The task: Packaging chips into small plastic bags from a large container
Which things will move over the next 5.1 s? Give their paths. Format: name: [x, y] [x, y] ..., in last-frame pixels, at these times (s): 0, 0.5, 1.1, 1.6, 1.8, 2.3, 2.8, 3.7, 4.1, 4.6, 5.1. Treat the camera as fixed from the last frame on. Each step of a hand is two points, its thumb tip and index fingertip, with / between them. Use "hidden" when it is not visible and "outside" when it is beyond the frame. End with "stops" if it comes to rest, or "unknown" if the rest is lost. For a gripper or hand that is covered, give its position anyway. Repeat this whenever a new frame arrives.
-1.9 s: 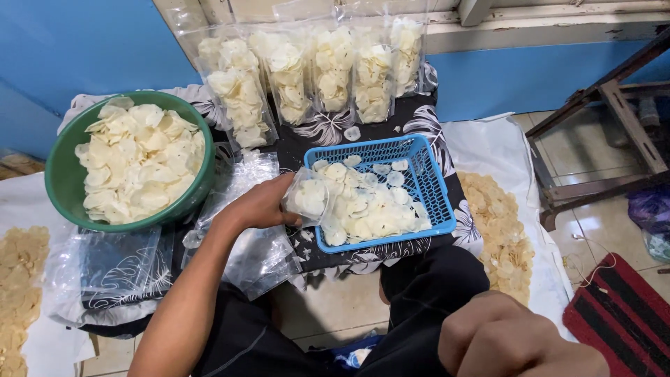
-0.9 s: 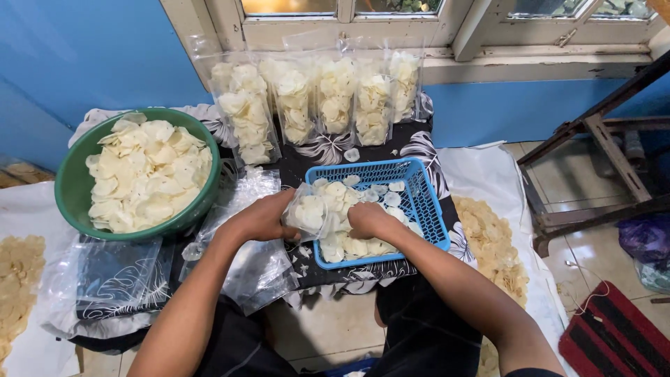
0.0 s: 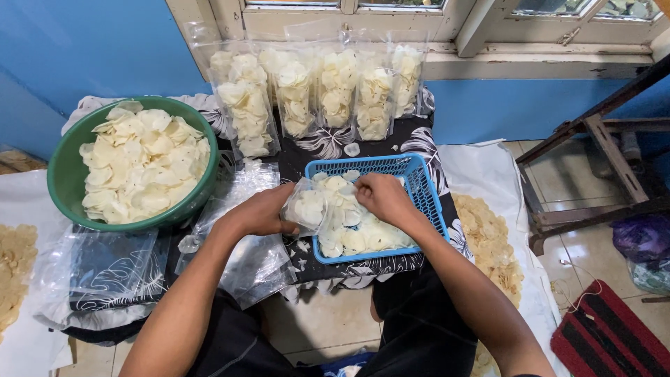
small bunch of pale chips: hidden hidden hidden hidden hidden hidden [350, 175] [311, 196] hidden hidden hidden
right hand: [363, 197]/[359, 189] [337, 189]/[330, 186] [325, 204]/[326, 206] [323, 206]/[329, 212] [353, 168]/[348, 182] [347, 225]/[346, 216] [350, 179]/[350, 175] [314, 203]/[313, 204] [314, 214]/[307, 214] [323, 213]/[312, 211] [330, 203]/[333, 198]

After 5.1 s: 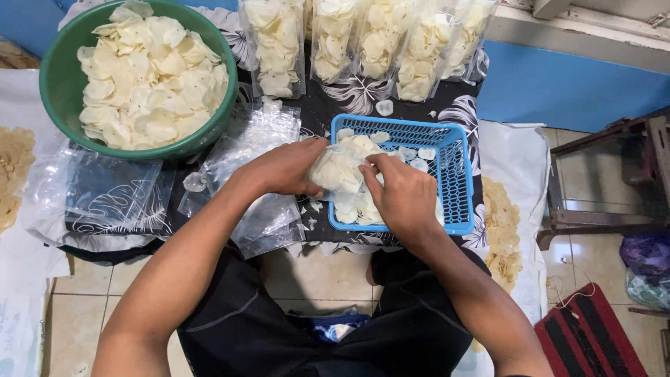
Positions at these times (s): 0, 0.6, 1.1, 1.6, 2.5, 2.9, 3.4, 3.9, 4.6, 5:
clear plastic bag filled with chips: [335, 171] [338, 168] [333, 164] [333, 170] [325, 162] [329, 163] [335, 161] [339, 162] [339, 159] [335, 157]
small bunch of pale chips: hidden hidden hidden hidden hidden hidden hidden hidden [390, 131] [360, 150]
left hand: [317, 197]/[320, 156] [320, 195]/[324, 153] [319, 197]/[321, 148] [315, 199]/[319, 157] [312, 186]/[307, 146] [316, 192]/[307, 148] [314, 189]/[314, 146] [315, 186]/[315, 147] stops
right hand: [364, 165]/[368, 161] [356, 172]/[368, 174] [347, 174]/[354, 166] [344, 165]/[355, 169] [343, 160]/[341, 141] [389, 157]/[389, 147] [377, 168]/[373, 155] [379, 162]/[377, 149] [396, 126]/[392, 122] [360, 161]/[360, 162]

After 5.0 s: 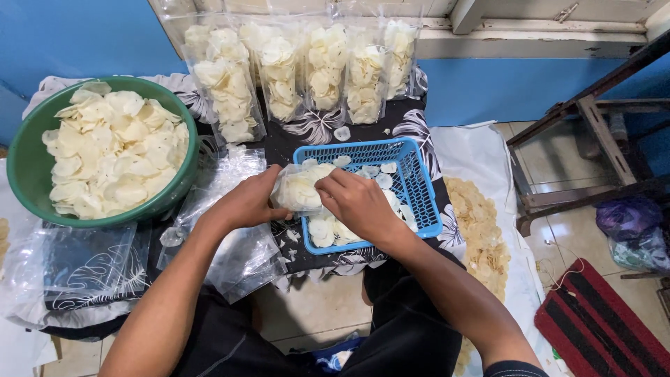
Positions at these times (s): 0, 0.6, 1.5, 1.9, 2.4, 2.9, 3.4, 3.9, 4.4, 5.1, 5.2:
clear plastic bag filled with chips: [299, 188] [296, 196] [293, 196] [289, 199] [290, 204] [282, 183] [262, 210] [251, 188] [253, 176] [309, 94] [316, 84]
left hand: [285, 216]/[279, 184] [285, 221]/[284, 185] [287, 226]/[283, 186] [287, 226]/[283, 187] [287, 227]/[288, 187] [292, 210]/[273, 177] [290, 195]/[286, 180] [278, 156]/[264, 155] [271, 159]/[261, 150] [315, 72]/[301, 57] [318, 66]/[299, 50]
right hand: [319, 188]/[319, 189] [314, 202]/[307, 186] [328, 205]/[333, 200] [317, 181]/[325, 183] [310, 194]/[315, 195] [313, 192]/[311, 177] [298, 206]/[297, 200] [307, 184]/[318, 137] [309, 188]/[312, 152] [309, 223]/[301, 194] [312, 223]/[303, 194]

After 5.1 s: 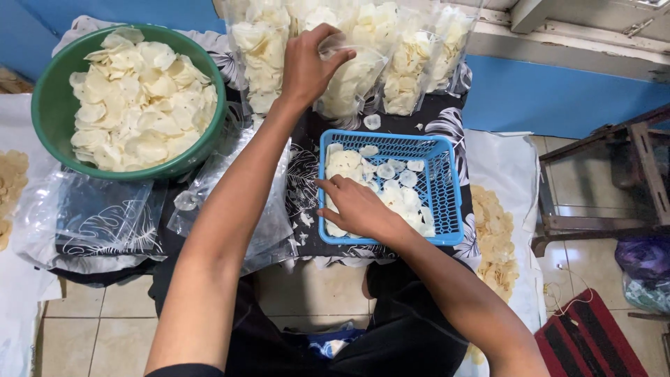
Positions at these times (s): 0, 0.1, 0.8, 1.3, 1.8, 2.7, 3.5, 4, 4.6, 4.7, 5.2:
clear plastic bag filled with chips: [350, 81] [360, 68] [318, 80] stops
clear plastic zip bag: hidden hidden hidden [254, 201] [251, 195] [321, 137] [322, 121] [306, 107] [295, 119] [282, 110] [319, 83]
left hand: [353, 55]/[340, 36] [356, 49]/[339, 29] [288, 155]/[265, 133] [267, 193]/[259, 175] [259, 171]/[257, 160] [279, 130]/[282, 134] [318, 137]/[293, 105] [322, 142]/[311, 154] [320, 147]/[309, 163] [326, 146]/[316, 156] [349, 165]/[339, 162]
right hand: [323, 212]/[318, 181] [326, 213]/[321, 181] [346, 200]/[345, 173] [344, 194]/[345, 171] [338, 202]/[338, 182] [370, 135]/[357, 136] [344, 141]/[336, 138] [338, 144]/[329, 134] [344, 139]/[337, 132] [333, 147]/[333, 143] [357, 136]/[342, 111]

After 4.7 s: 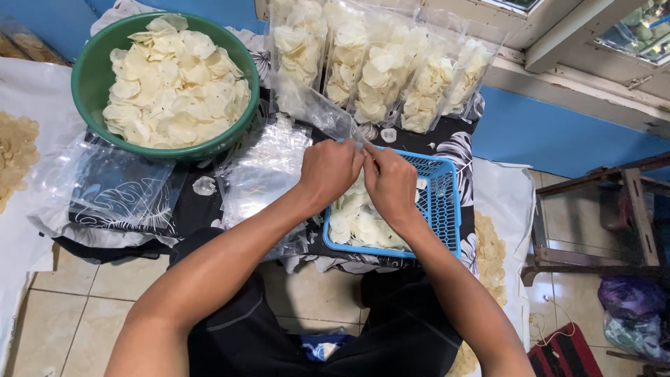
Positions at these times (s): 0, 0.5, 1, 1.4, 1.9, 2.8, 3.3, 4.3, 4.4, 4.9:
clear plastic zip bag: [322, 112] [363, 92] [425, 173] [398, 183] [362, 169] [320, 139] [328, 152] [330, 169] stops
left hand: [356, 151]/[345, 159] [377, 171]/[366, 167] [409, 242]/[401, 236] [413, 248]/[434, 224] [362, 212]/[386, 165] [326, 170]/[321, 108] [314, 188]/[321, 127] [323, 203]/[330, 151] stops
right hand: [365, 153]/[364, 149] [390, 144]/[378, 121] [421, 134]/[418, 118] [350, 177]/[350, 150] [368, 195]/[363, 197] [392, 170]/[389, 162] [397, 185]/[400, 151] [355, 203]/[359, 182] [364, 202]/[364, 184] [386, 182]/[374, 175]

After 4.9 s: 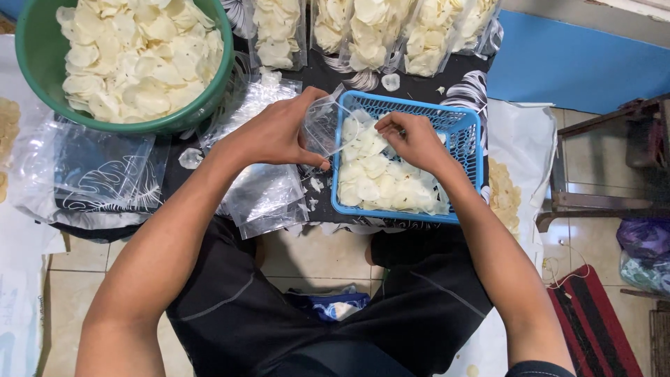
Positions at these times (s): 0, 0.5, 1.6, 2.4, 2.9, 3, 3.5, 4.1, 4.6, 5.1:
clear plastic zip bag: [326, 126] [330, 126] [334, 130] [331, 129] [331, 131] [333, 130] [330, 134] [331, 131] [336, 134] [336, 105]
small bunch of pale chips: hidden hidden [357, 123] [384, 98] [356, 123] [349, 128] hidden hidden hidden hidden
small bunch of pale chips: hidden hidden hidden hidden hidden hidden hidden [404, 103] [351, 122] hidden
left hand: [319, 168]/[323, 104] [321, 167]/[327, 104] [325, 171]/[332, 107] [324, 171]/[330, 106] [325, 171]/[329, 107] [325, 171]/[328, 106] [323, 172]/[326, 109] [322, 171]/[325, 107] [326, 175]/[329, 108] [326, 148]/[321, 69]
right hand: [392, 136]/[377, 128] [371, 153]/[372, 147] [371, 146]/[368, 140] [394, 109]/[391, 101] [372, 124]/[373, 112] [372, 121]/[367, 104] [365, 170]/[363, 154] [406, 101]/[411, 93] [367, 121]/[356, 110] [386, 119]/[379, 113]

